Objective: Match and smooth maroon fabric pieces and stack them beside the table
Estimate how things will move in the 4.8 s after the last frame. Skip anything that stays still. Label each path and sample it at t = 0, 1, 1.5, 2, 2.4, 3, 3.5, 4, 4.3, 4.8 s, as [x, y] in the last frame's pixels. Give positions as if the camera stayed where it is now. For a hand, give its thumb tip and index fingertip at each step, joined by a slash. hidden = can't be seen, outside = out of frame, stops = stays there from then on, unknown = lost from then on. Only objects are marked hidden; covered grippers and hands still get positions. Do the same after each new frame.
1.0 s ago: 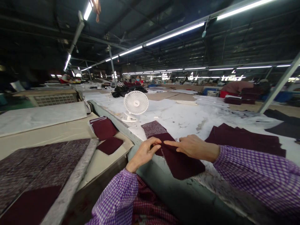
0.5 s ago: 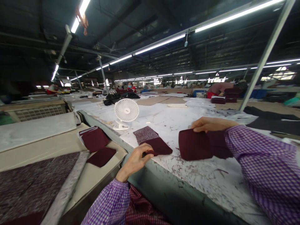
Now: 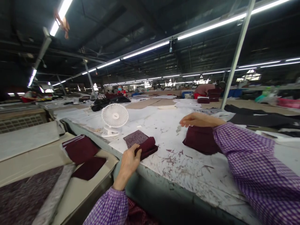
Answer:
maroon fabric piece: [147, 146] [147, 150] [140, 142] [140, 141] [141, 140] [160, 167] [162, 167] [163, 167] [162, 168] [159, 167]
left hand: [140, 150]/[143, 150] [145, 147]/[147, 156] [136, 142]/[138, 143] unknown
right hand: [177, 127]/[175, 130] [150, 151]/[152, 153] [152, 151]/[148, 149] [150, 151]/[147, 149] [150, 137]/[140, 152] [166, 154]/[160, 143] [168, 152]/[166, 155] [165, 150]/[160, 149] [166, 150]/[161, 153] [167, 151]/[155, 152]

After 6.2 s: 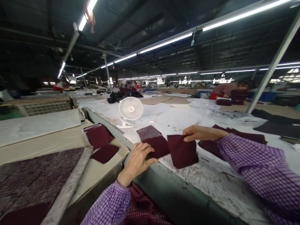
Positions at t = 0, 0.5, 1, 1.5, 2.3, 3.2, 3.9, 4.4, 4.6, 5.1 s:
maroon fabric piece: [182, 151] [220, 142] [217, 141] [222, 139] hidden hidden hidden hidden hidden hidden
maroon fabric piece: [157, 146] [157, 146] [164, 144] [166, 145] [131, 136] [175, 162] [176, 163] [172, 161] [170, 162] [169, 162]
left hand: [159, 161]/[155, 152] [161, 155]/[161, 153] [157, 150]/[159, 153] [163, 147]/[160, 145] [134, 136]/[134, 139] [167, 144]/[170, 144] [170, 146]/[173, 148] [154, 147]/[156, 150] [155, 149]/[156, 150] [152, 144]/[155, 144]
right hand: [185, 140]/[186, 143] [226, 141]/[222, 134] [224, 134]/[220, 124] [163, 141]/[160, 143] [162, 143]/[159, 142] [180, 148]/[174, 144] [178, 148]/[171, 145] [177, 148]/[170, 148] [177, 147]/[170, 149] [175, 147]/[161, 147]

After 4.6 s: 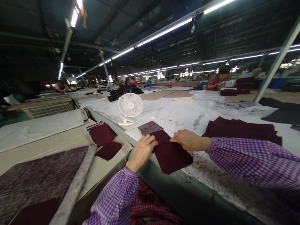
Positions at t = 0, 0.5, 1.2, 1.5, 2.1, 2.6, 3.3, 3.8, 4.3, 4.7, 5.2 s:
maroon fabric piece: [172, 157] [171, 157] [171, 156] [170, 156] [171, 156] [176, 155] [227, 126] hidden hidden hidden hidden
maroon fabric piece: [161, 136] [161, 136] [161, 136] [161, 136] [161, 136] [161, 136] [158, 137] [154, 133] [114, 137] [162, 136] [171, 155]
left hand: [157, 144]/[159, 145] [154, 140]/[157, 139] [154, 144]/[156, 146] [152, 144]/[154, 145] [151, 145]/[156, 140] [155, 150]/[154, 143] [151, 141]/[151, 144] [151, 134]/[151, 138] [109, 133]/[107, 133] [162, 144]/[164, 141] [166, 137]/[164, 132]
right hand: [179, 141]/[172, 143] [177, 141]/[163, 142] [174, 141]/[158, 143] [174, 141]/[158, 143] [172, 142]/[157, 141] [177, 139]/[175, 138] [173, 133]/[165, 121] [161, 135]/[160, 134] [160, 139]/[159, 137] [165, 126]/[163, 129] [177, 147]/[170, 133]

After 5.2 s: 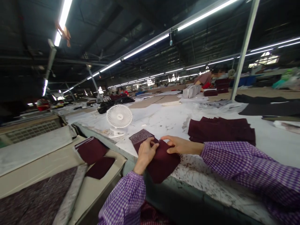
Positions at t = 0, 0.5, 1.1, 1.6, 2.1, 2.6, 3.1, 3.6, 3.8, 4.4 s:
left hand: [157, 144]/[155, 139] [158, 146]/[162, 145] [159, 146]/[163, 147] [160, 146]/[164, 147] [149, 152]/[152, 153] [150, 154]/[153, 153] [144, 155]/[147, 155] [140, 155]/[143, 157] [137, 155]/[141, 155] [140, 157]/[143, 157]
right hand: [168, 152]/[160, 139] [170, 150]/[168, 151] [170, 150]/[168, 152] [169, 148]/[162, 146] [169, 147]/[161, 149] [165, 148]/[152, 152] [162, 148]/[149, 152] [161, 149]/[146, 154] [158, 150]/[146, 153] unknown

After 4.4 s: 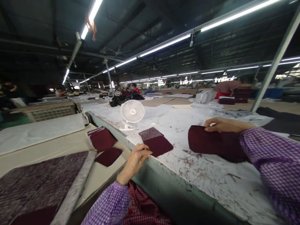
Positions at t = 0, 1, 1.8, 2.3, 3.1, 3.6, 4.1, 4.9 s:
maroon fabric piece: [158, 146] [159, 144] [158, 142] [144, 138] [167, 151] [174, 169] stops
left hand: [150, 153]/[152, 154] [154, 144]/[156, 145] [160, 146]/[158, 145] [143, 135]/[144, 134] [170, 153]/[171, 154] [170, 146]/[172, 146] [172, 148]/[176, 149] [173, 150]/[178, 152]

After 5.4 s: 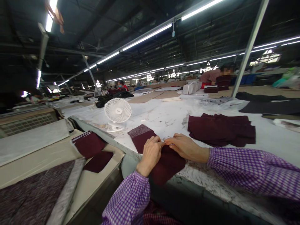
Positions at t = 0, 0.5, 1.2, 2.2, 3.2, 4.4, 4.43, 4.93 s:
maroon fabric piece: [167, 164] [165, 164] [165, 165] [164, 164] [205, 132] stops
left hand: [163, 145]/[167, 145] [152, 149]/[156, 149] [147, 152]/[150, 152] [138, 152]/[141, 153] [144, 153]/[145, 150] stops
right hand: [170, 145]/[167, 146] [171, 146]/[163, 148] [168, 147]/[153, 149] [159, 147]/[144, 149] [208, 122]/[203, 119] [203, 121]/[204, 121] [203, 121]/[202, 119] [203, 112]/[202, 115]

